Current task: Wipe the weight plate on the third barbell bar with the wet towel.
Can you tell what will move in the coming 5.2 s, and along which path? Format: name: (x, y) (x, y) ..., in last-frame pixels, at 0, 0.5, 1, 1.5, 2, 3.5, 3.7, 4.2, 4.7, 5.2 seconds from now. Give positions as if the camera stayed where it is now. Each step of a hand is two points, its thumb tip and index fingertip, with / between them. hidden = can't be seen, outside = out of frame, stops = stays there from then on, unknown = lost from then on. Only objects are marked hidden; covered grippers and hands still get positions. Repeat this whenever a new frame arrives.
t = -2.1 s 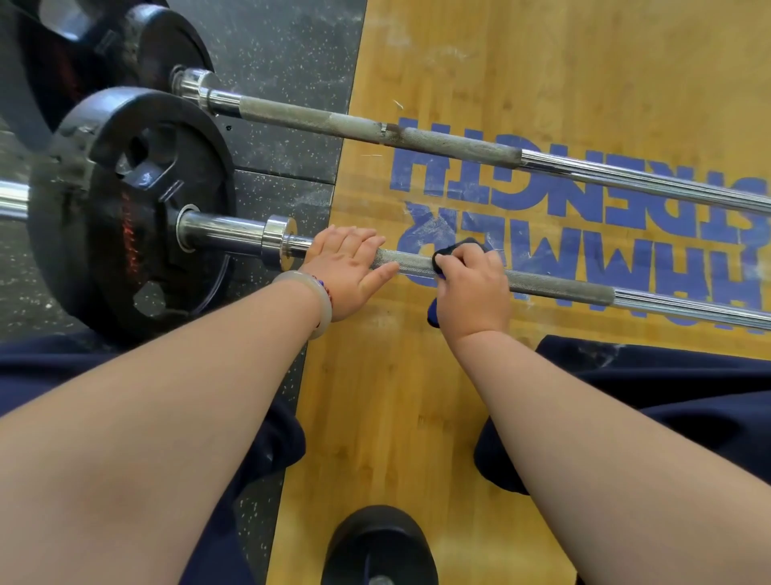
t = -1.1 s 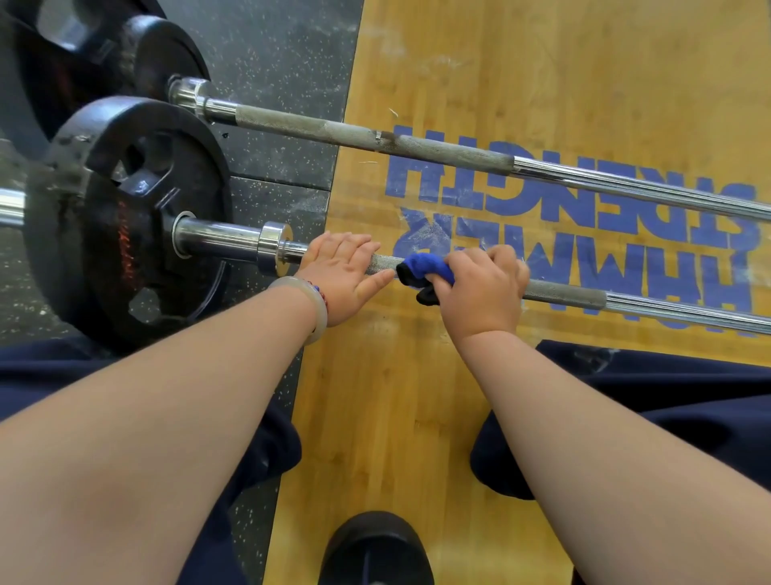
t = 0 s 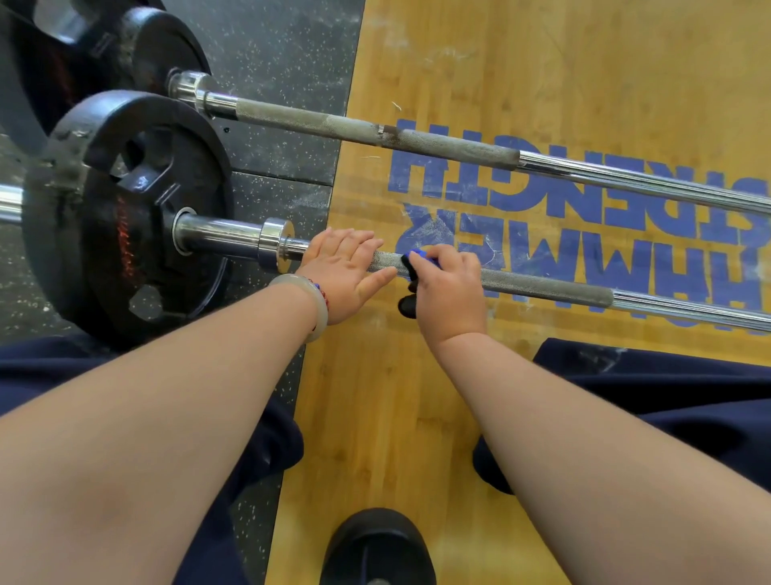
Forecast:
blue and black towel: (416, 270) (415, 275) (444, 277) (440, 265) (413, 274) (415, 261) (424, 270) (439, 267) (424, 258) (391, 270)
steel barbell with black weight plate: (393, 262) (393, 262) (409, 265) (408, 261) (394, 262) (399, 261) (407, 261) (401, 265) (391, 260) (374, 256)
left hand: (389, 266)/(379, 236) (389, 266)/(380, 235) (391, 265)/(381, 237) (388, 248)/(370, 255) (379, 259)/(367, 234) (378, 257)/(371, 245) (375, 236)/(367, 243) (360, 272)/(349, 238) (353, 233)/(348, 248) (353, 230)/(352, 223)
right hand: (422, 290)/(411, 267) (436, 272)/(427, 258) (478, 264)/(469, 260) (471, 247)/(465, 239) (400, 273)/(418, 246) (418, 287)/(416, 269) (443, 260)/(438, 254) (456, 270)/(454, 251) (443, 263)/(440, 240) (407, 295)/(399, 268)

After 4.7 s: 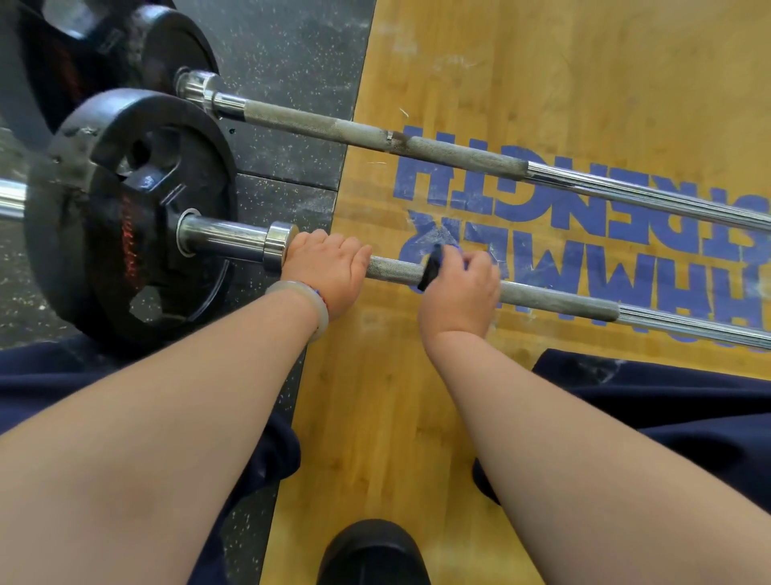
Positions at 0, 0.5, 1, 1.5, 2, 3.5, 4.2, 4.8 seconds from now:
blue and black towel: (430, 268) (396, 279) (405, 288) (445, 272) (419, 346) (411, 327) (387, 305) (365, 302)
steel barbell with black weight plate: (402, 273) (382, 269) (389, 271) (410, 274) (417, 275) (411, 278) (376, 271) (353, 279)
left hand: (360, 241)/(353, 255) (359, 238)/(358, 230) (371, 253)/(358, 248) (385, 282)/(376, 249) (386, 248)/(373, 261) (344, 279)/(327, 243) (351, 266)/(340, 234) (338, 295)/(326, 277)
right hand: (450, 273)/(447, 251) (412, 304)/(405, 277) (424, 294)/(419, 270) (453, 291)/(459, 255) (417, 345)/(423, 333) (417, 306)/(443, 332) (407, 290)/(401, 264) (385, 315)/(374, 278)

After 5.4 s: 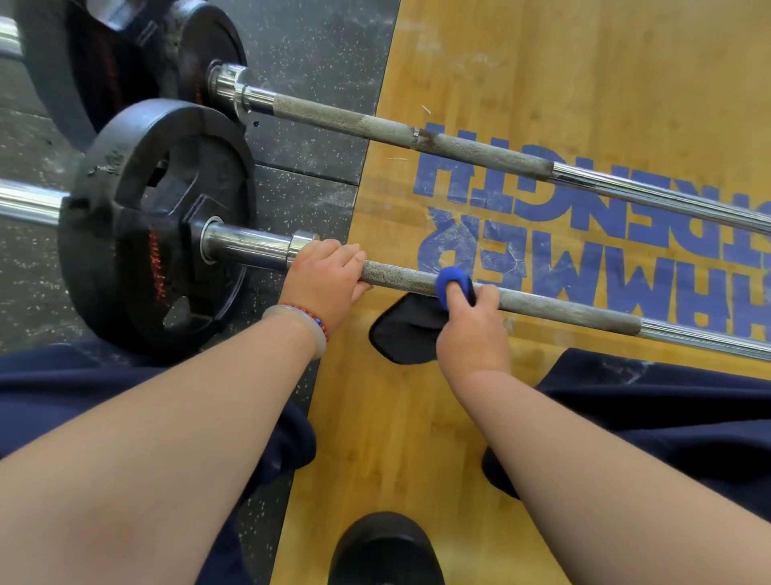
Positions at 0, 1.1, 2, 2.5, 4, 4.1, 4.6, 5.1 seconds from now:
blue and black towel: (422, 321) (456, 295) (376, 255) (405, 299) (421, 294) (396, 285) (412, 293) (409, 293)
steel barbell with black weight plate: (412, 280) (362, 272) (439, 288) stops
left hand: (358, 292)/(350, 264) (446, 285)/(442, 262) (417, 276)/(396, 275) (407, 274)/(384, 275) (400, 261)/(382, 271) (371, 250)/(358, 268) (401, 262)/(381, 261) (398, 275)/(385, 260)
right hand: (458, 319)/(450, 281) (449, 298)/(462, 279) (444, 320)/(465, 253) (456, 316)/(459, 251) (462, 315)/(457, 251) (462, 315)/(456, 251) (437, 287)/(449, 254) (456, 298)/(453, 283)

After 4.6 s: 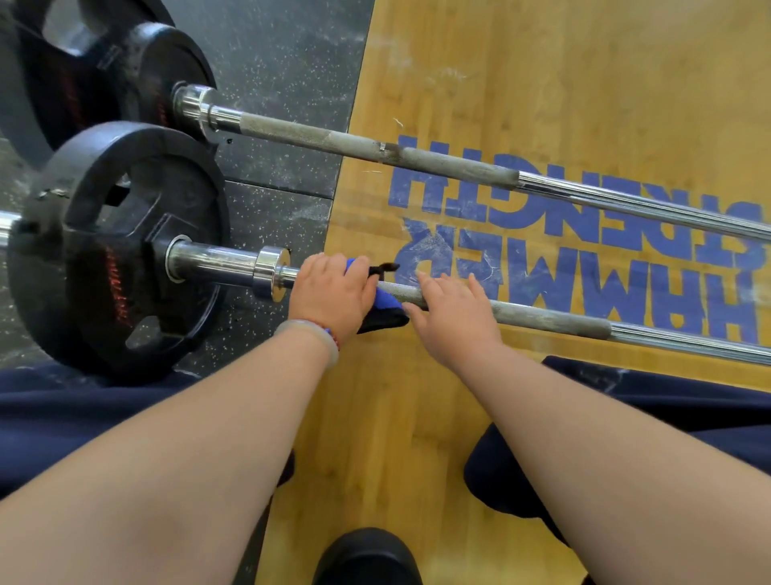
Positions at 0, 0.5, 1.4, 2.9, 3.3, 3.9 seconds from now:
blue and black towel: (382, 305) (378, 305) (403, 314) (435, 315) (384, 303) (404, 312)
steel barbell with black weight plate: (407, 294) (403, 298) (417, 301) (352, 294) (419, 305) (422, 305)
left hand: (368, 275)/(351, 275) (366, 288)/(355, 273) (385, 295)/(378, 274) (417, 306)/(407, 298) (360, 288)/(352, 286) (385, 293)/(370, 291)
right hand: (406, 299)/(418, 265) (427, 308)/(421, 294) (427, 303)/(432, 266) (445, 306)/(443, 267) (432, 308)/(438, 271) (450, 312)/(445, 307)

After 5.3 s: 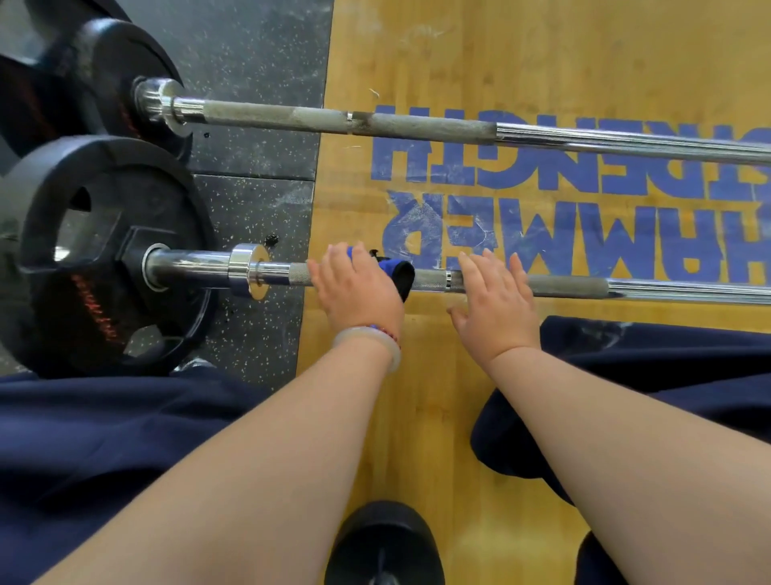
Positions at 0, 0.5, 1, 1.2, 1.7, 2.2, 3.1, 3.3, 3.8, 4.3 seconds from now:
blue and black towel: (395, 275) (429, 286) (428, 278) (451, 288) (496, 287) (493, 264) (442, 283) (521, 298) (541, 295) (541, 266)
steel barbell with black weight plate: (425, 280) (335, 275) (353, 278) (331, 277) (459, 283) (462, 282) (512, 283) (463, 281) (468, 274) (467, 271)
left hand: (364, 267)/(357, 255) (405, 271)/(398, 243) (424, 273)/(421, 227) (430, 280)/(420, 268) (444, 293)/(439, 253) (437, 287)/(441, 252) (434, 282)/(441, 252) (437, 281)/(440, 257) (446, 262)/(431, 266) (449, 249)/(427, 268)
right hand: (451, 296)/(464, 244) (440, 312)/(460, 243) (433, 288)/(429, 276) (462, 297)/(466, 287) (495, 289)/(505, 271) (499, 278)/(491, 272) (451, 301)/(444, 288) (537, 270)/(536, 249) (573, 266)/(575, 250) (551, 261)/(552, 250)

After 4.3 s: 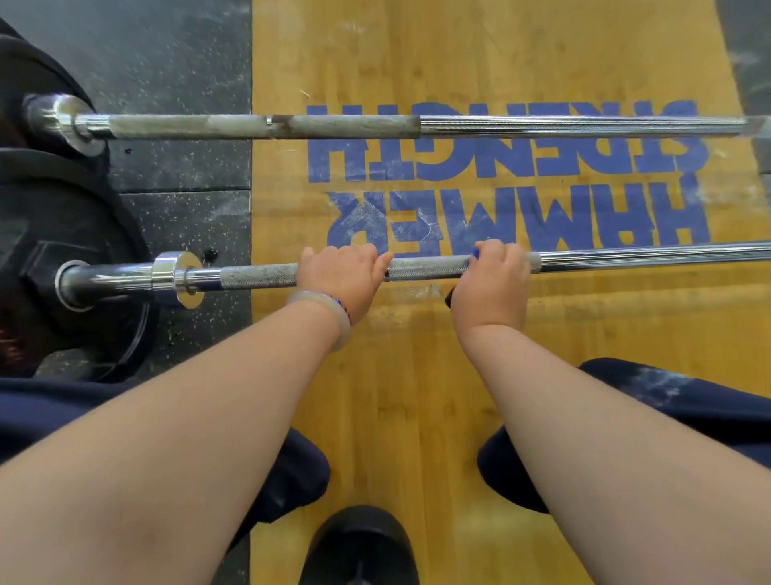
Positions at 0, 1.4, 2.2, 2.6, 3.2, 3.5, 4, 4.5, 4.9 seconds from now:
blue and black towel: (475, 255) (476, 261) (450, 267) (416, 283) (422, 269) (401, 270) (431, 263) (444, 247) (434, 249)
steel barbell with black weight plate: (405, 268) (408, 270) (407, 272) (404, 265) (399, 263) (389, 264) (403, 261) stops
left hand: (383, 248)/(365, 268) (391, 279)/(388, 244) (379, 289)/(379, 251) (388, 275)/(385, 234) (387, 270)/(386, 238) (386, 264)/(386, 241) (385, 262)/(388, 237) stops
right hand: (483, 250)/(484, 238) (481, 258)/(481, 245) (453, 270)/(452, 259) (422, 295)/(414, 293) (441, 277)/(435, 276) (418, 282)/(414, 280) (447, 269)/(441, 262) (445, 257)/(444, 259) (433, 261)/(433, 263)

